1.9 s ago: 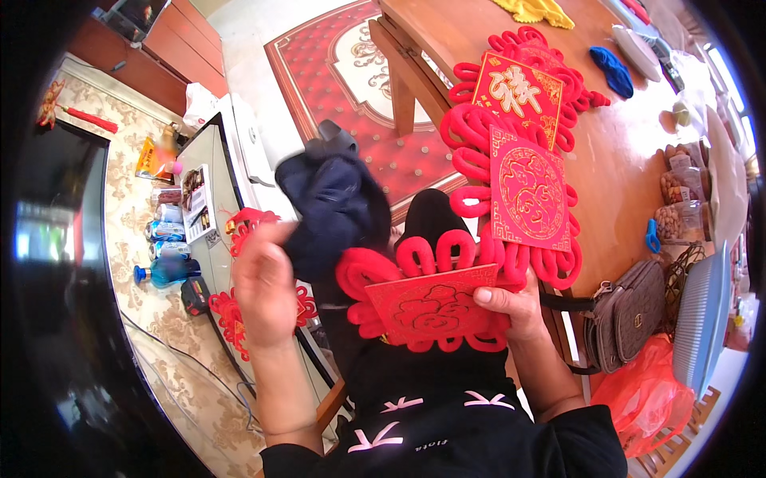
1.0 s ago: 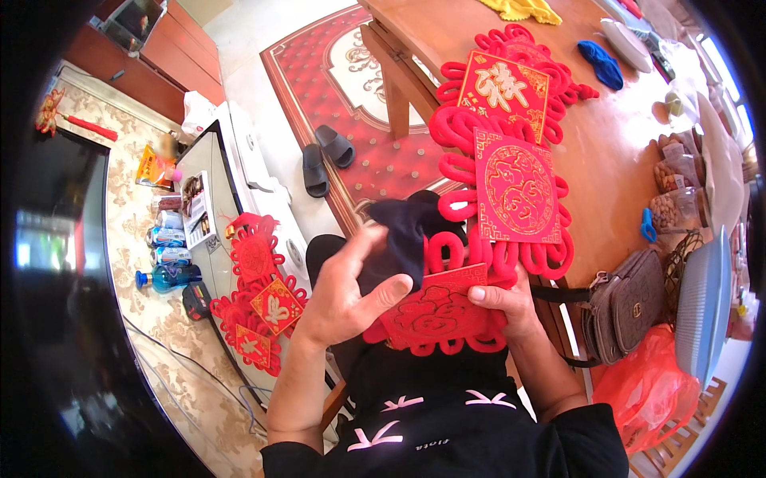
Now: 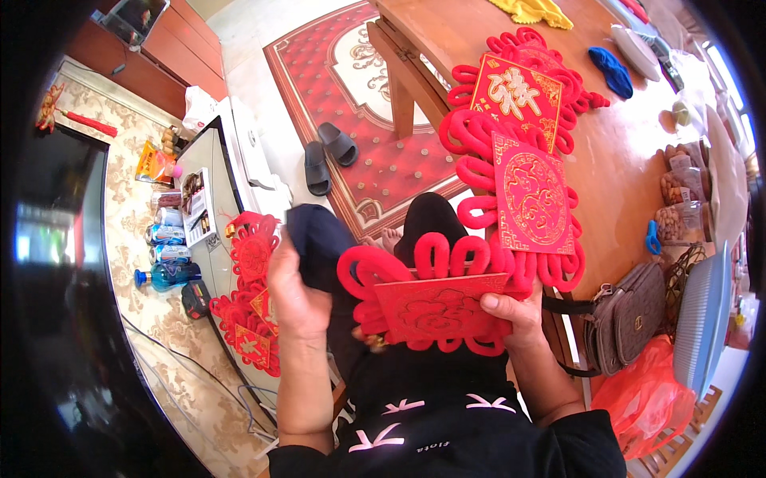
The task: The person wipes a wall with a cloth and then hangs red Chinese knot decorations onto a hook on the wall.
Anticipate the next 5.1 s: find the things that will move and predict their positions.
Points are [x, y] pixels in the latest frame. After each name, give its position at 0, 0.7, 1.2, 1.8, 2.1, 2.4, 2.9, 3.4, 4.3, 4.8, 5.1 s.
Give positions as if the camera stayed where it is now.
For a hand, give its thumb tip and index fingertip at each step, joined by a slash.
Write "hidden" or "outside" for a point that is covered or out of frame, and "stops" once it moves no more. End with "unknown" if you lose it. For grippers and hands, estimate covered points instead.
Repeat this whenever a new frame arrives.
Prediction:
dark navy cloth: [320, 243] [313, 243] [342, 222] [319, 231] [357, 239] [309, 243] [377, 296] [370, 281] [395, 265] [383, 287] [396, 268]
long red Chinese knot decoration: [531, 197] [537, 189] [541, 178] [543, 177] [548, 177] [548, 182] [538, 201] stops
left hand: [283, 235]/[309, 210] [291, 230]/[297, 217] [380, 263]/[356, 218] [299, 231]/[325, 201] [378, 274]/[370, 227] [308, 238]/[317, 222] [421, 301]/[417, 271] [428, 311]/[421, 276] [432, 311]/[427, 286] [427, 299]/[414, 276] [436, 301]/[424, 280]
right hand: [486, 302]/[483, 255] [487, 287]/[482, 240] [500, 270]/[489, 218] [493, 267]/[483, 219] [508, 261]/[499, 211] [496, 269]/[492, 221] [511, 309]/[495, 260] [503, 310]/[507, 297] [511, 307]/[523, 290] [518, 293]/[523, 290] [458, 328]/[458, 311]

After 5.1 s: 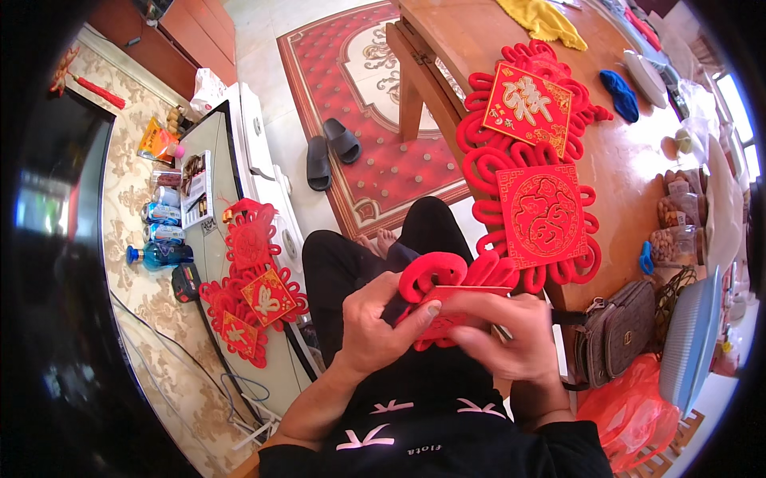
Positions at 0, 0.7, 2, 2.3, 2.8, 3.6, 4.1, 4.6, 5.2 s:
dark navy cloth: [397, 265] [346, 252] [368, 247] [311, 233] [342, 237] [335, 235] hidden hidden hidden
long red Chinese knot decoration: [542, 215] [541, 200] [545, 200] [555, 201] [542, 195] [535, 195] [531, 196] [527, 198] [522, 198]
left hand: [434, 301]/[424, 279] [377, 248]/[381, 232] [372, 237]/[366, 231] [270, 207]/[315, 191] [324, 225]/[360, 213] [307, 231]/[350, 227] [322, 236]/[359, 226] [338, 239]/[367, 230] [339, 243]/[363, 237]
right hand: [456, 328]/[457, 311] [490, 305]/[488, 286] [476, 266]/[463, 237] [494, 264]/[484, 230] [464, 266]/[451, 240] [454, 267]/[443, 246] [450, 270]/[440, 252] [447, 268]/[437, 251] [440, 265]/[432, 250]

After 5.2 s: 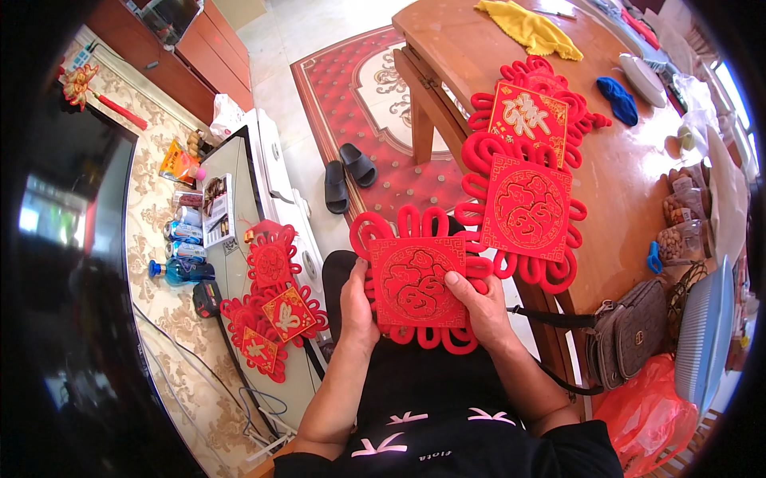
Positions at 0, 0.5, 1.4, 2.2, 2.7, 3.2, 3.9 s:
left hand: [357, 259]/[379, 254] [360, 260]/[382, 254] [361, 261]/[384, 254] [363, 262]/[384, 254] [364, 262]/[384, 256] [368, 265]/[387, 259] [372, 268]/[390, 263]

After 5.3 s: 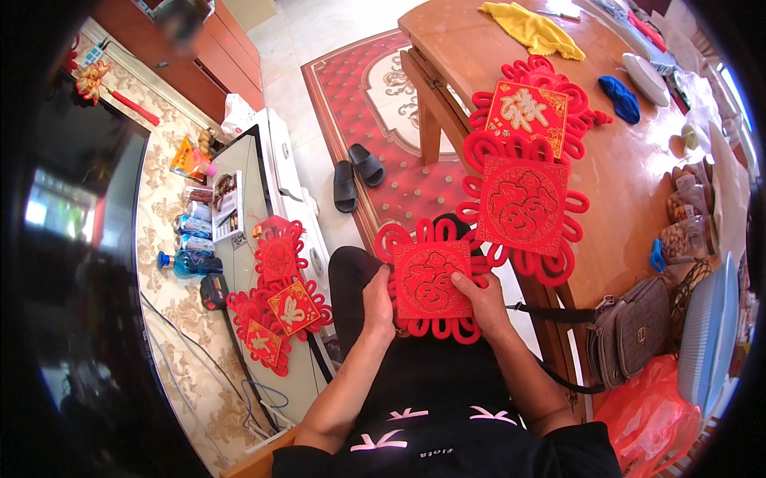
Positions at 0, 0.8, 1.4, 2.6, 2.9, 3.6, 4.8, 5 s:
dark navy cloth: hidden hidden [352, 245] [398, 250] [423, 262] hidden [368, 204] [422, 245]
long red Chinese knot decoration: [522, 206] [536, 194] [532, 190] [535, 176] [536, 177] [525, 174] [513, 167] [510, 169]
left hand: [383, 266]/[401, 265] [340, 244]/[367, 243] [345, 249]/[363, 238] [386, 266]/[395, 259] [416, 278]/[422, 275] [356, 247]/[358, 222] [457, 236]/[452, 230] [450, 282]/[446, 279]
right hand: [455, 275]/[449, 270] [457, 264]/[448, 252] [454, 236]/[445, 226] [459, 191]/[444, 175] [454, 193]/[441, 177] [441, 216]/[422, 212] [497, 217]/[465, 212] [491, 209]/[462, 205]

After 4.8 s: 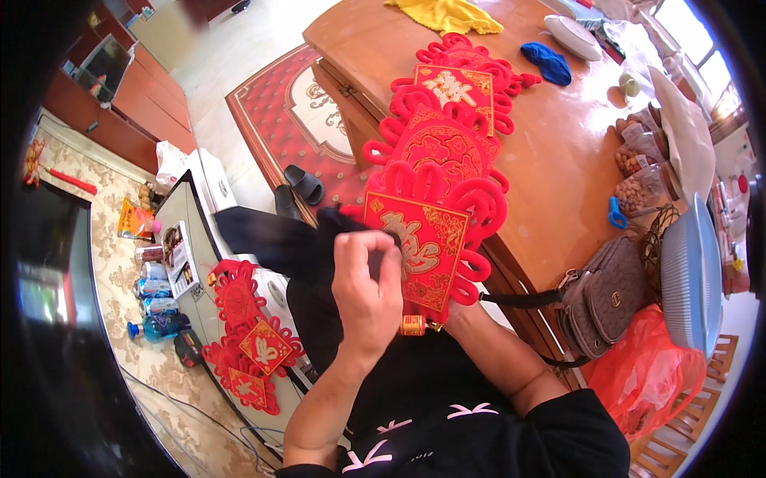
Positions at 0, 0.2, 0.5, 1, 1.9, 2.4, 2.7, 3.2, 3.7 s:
dark navy cloth: [293, 241] [359, 268] [294, 272] [325, 252] hidden hidden hidden hidden hidden
long red Chinese knot decoration: [440, 161] [438, 163] [439, 157] [434, 166] [441, 173] [438, 174] [438, 174] [428, 174] [426, 175]
left hand: [392, 251]/[385, 247] [396, 298]/[391, 297] [390, 212]/[385, 203] [359, 242]/[324, 216] [375, 251]/[376, 251] [372, 255]/[371, 253] [369, 255]/[369, 254] [363, 249]/[364, 245] [377, 268]/[370, 252]
right hand: [434, 217]/[400, 219] [426, 209]/[396, 212] [420, 212]/[392, 215] [423, 211]/[399, 217] [501, 262]/[487, 275] [485, 254]/[489, 234] [497, 248]/[501, 244] [473, 321]/[479, 316] [458, 274]/[442, 251]

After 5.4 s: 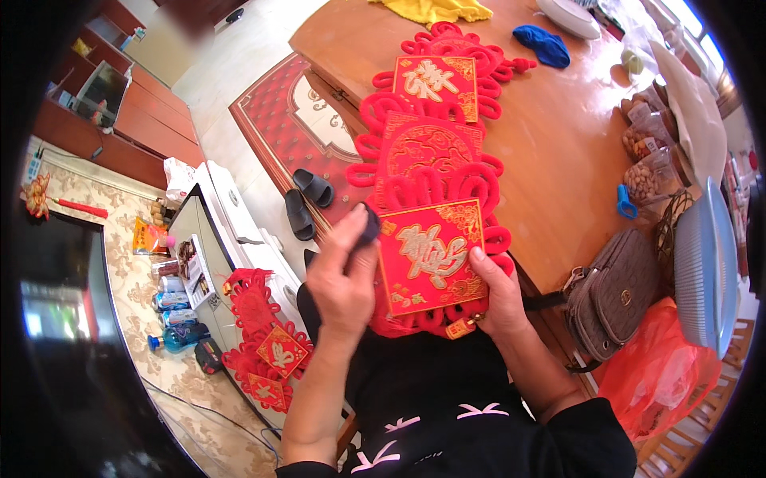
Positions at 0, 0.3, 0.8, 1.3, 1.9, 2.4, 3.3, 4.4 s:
dark navy cloth: [366, 229] [319, 287] [362, 302] [323, 257] [321, 299] [313, 308] [390, 166] [426, 148]
long red Chinese knot decoration: [429, 158] [428, 154] [420, 140] [422, 134] [435, 135] [441, 130] [438, 132] [446, 117]
left hand: [358, 241]/[350, 219] [273, 264]/[287, 264] [395, 298]/[383, 276] [330, 267]/[331, 254] [276, 288]/[311, 261] [290, 271]/[303, 287] [378, 136]/[377, 112] [501, 187]/[503, 187]
right hand: [477, 251]/[462, 236] [483, 238]/[461, 228] [474, 218]/[451, 205] [470, 213]/[441, 200] [454, 226]/[447, 213] [455, 235]/[456, 211] [458, 241]/[456, 223] [458, 239]/[457, 220]

